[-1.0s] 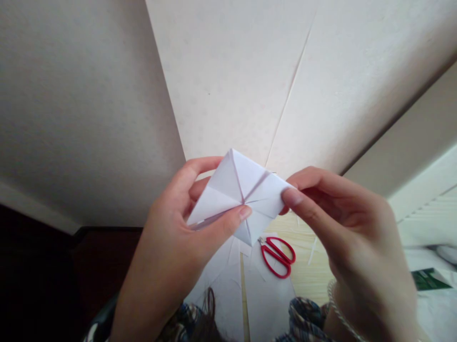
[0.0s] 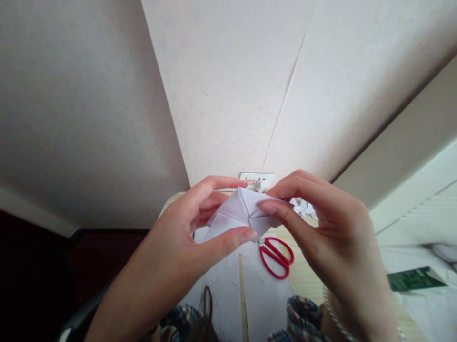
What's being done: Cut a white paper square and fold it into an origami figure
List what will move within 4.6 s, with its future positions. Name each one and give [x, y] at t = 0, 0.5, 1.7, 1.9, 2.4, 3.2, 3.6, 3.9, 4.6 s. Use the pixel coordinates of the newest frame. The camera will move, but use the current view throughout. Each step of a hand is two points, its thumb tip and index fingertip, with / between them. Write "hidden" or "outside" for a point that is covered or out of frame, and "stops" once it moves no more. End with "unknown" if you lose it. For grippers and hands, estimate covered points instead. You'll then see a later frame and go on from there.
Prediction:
white folded origami paper: [247, 217] [238, 214] [231, 196] [232, 198] [234, 197] [233, 198] [234, 199] [235, 200] [239, 202]
left hand: [259, 224]/[255, 195] [248, 211]/[241, 216] [234, 186]/[225, 175] [238, 187]/[231, 175] [243, 202]/[230, 178] [243, 198]/[223, 187] [246, 203]/[219, 188] [252, 203]/[222, 182] [254, 208]/[234, 174]
right hand: [258, 202]/[265, 217] [266, 197]/[271, 214] [260, 217]/[257, 209] [271, 209]/[261, 210] [273, 211]/[267, 214] [275, 214]/[267, 221] [268, 200]/[268, 209] [272, 210]/[268, 217] [273, 201]/[272, 209]

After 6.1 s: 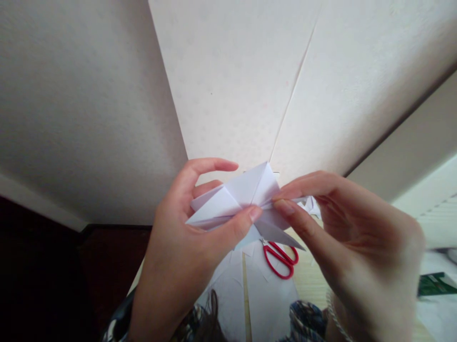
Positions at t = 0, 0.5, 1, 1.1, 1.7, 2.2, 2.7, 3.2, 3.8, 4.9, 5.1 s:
white folded origami paper: [247, 204] [245, 206] [245, 207] [247, 208] [247, 206] [250, 205] [245, 214] [237, 198] [250, 222] [261, 226] [261, 225]
left hand: [261, 203]/[237, 172] [257, 206]/[238, 175] [256, 207]/[240, 177] [258, 208]/[242, 175] [262, 206]/[241, 177] [252, 204]/[245, 185] [255, 211]/[250, 191] [246, 196]/[230, 194] [263, 222]/[249, 194] [275, 229]/[258, 197] [276, 229]/[256, 194]
right hand: [276, 201]/[278, 208] [274, 202]/[277, 211] [275, 195]/[294, 182] [276, 194]/[296, 189] [259, 203]/[272, 196] [258, 202]/[269, 217] [252, 206]/[263, 220] [265, 210]/[271, 205] [275, 197]/[269, 203] [272, 208]/[270, 220] [268, 207]/[272, 220]

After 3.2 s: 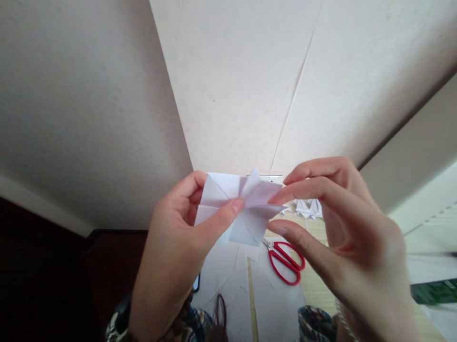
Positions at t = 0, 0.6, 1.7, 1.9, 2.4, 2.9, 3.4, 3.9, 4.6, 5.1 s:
white folded origami paper: [241, 204] [255, 229] [266, 232] [266, 231] [267, 238] [264, 237] [268, 237] [267, 237] [256, 238] [257, 239]
left hand: [251, 202]/[234, 200] [268, 228]/[253, 200] [280, 236]/[262, 203] [281, 235]/[260, 200] [279, 237]/[259, 199] [284, 235]/[256, 200] [283, 238]/[261, 205] [279, 233]/[258, 200] [263, 235]/[261, 211] [264, 246]/[258, 208]
right hand: [269, 217]/[276, 211] [279, 203]/[273, 209] [276, 214]/[275, 226] [273, 213]/[277, 227] [272, 218]/[280, 234] [271, 215]/[276, 227] [273, 224]/[279, 231] [279, 208]/[279, 223] [266, 213]/[266, 218] [261, 220]/[260, 216]

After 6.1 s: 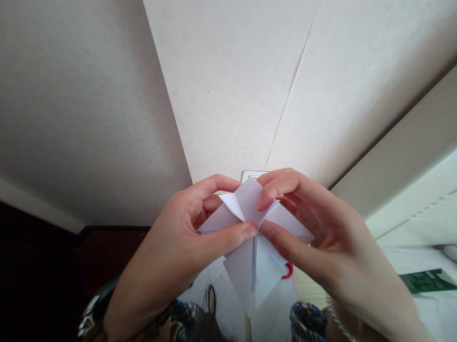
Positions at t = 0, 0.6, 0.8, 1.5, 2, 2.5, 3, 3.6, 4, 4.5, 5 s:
white folded origami paper: [255, 236] [251, 243] [250, 241] [246, 225] [251, 230] [254, 238] [253, 240] [256, 241] [255, 242] [254, 227] [259, 222]
left hand: [266, 227]/[257, 203] [261, 245]/[257, 208] [263, 242]/[255, 210] [257, 223]/[252, 207] [265, 231]/[266, 212] [268, 233]/[268, 232] [267, 237]/[269, 229] [268, 230]/[266, 222] [267, 227]/[263, 230] [264, 217]/[264, 222] [271, 225]/[262, 215]
right hand: [262, 217]/[262, 215] [264, 209]/[265, 224] [270, 206]/[269, 215] [267, 198]/[277, 209] [269, 197]/[280, 214] [265, 202]/[276, 221] [265, 202]/[275, 216] [267, 200]/[280, 215] [266, 205]/[271, 216] [266, 205]/[271, 211] [276, 202]/[298, 232]

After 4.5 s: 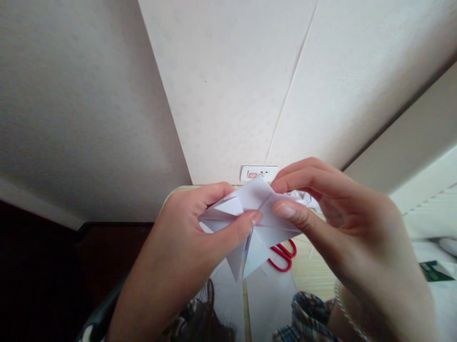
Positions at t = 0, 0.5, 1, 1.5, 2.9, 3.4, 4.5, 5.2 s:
white folded origami paper: [253, 220] [258, 215] [253, 211] [253, 210] [255, 213] [243, 199] [234, 187] [240, 190]
left hand: [263, 210]/[263, 215] [271, 218]/[261, 208] [260, 210]/[245, 194] [265, 208]/[244, 175] [258, 213]/[248, 172] [255, 197]/[242, 181] [247, 188]/[217, 165] [252, 192]/[232, 170]
right hand: [265, 198]/[270, 204] [276, 194]/[299, 225] [260, 196]/[270, 206] [262, 199]/[275, 225] [267, 189]/[283, 209] [269, 189]/[270, 171] [260, 214]/[287, 159] [265, 203]/[256, 188]

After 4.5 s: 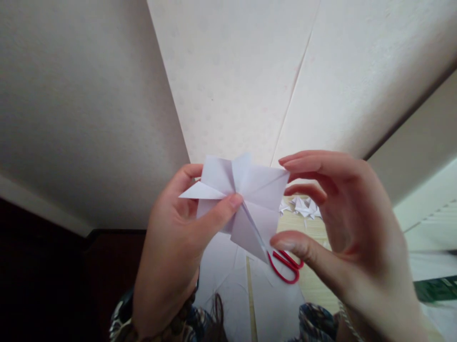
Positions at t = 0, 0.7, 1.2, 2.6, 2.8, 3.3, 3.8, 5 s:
white folded origami paper: [241, 198] [246, 200] [247, 201] [248, 202] [247, 202] [246, 203] stops
left hand: [252, 198]/[225, 177] [257, 202]/[238, 183] [256, 209]/[242, 191] [258, 198]/[238, 183] [257, 197]/[232, 186] [262, 203]/[232, 180] [267, 202]/[236, 174] [264, 207]/[230, 175]
right hand: [264, 223]/[287, 174] [269, 212]/[260, 199] [275, 213]/[260, 213] [277, 205]/[278, 212] [279, 197]/[277, 211] [269, 202]/[271, 214] [280, 198]/[279, 210] [281, 204]/[285, 215]

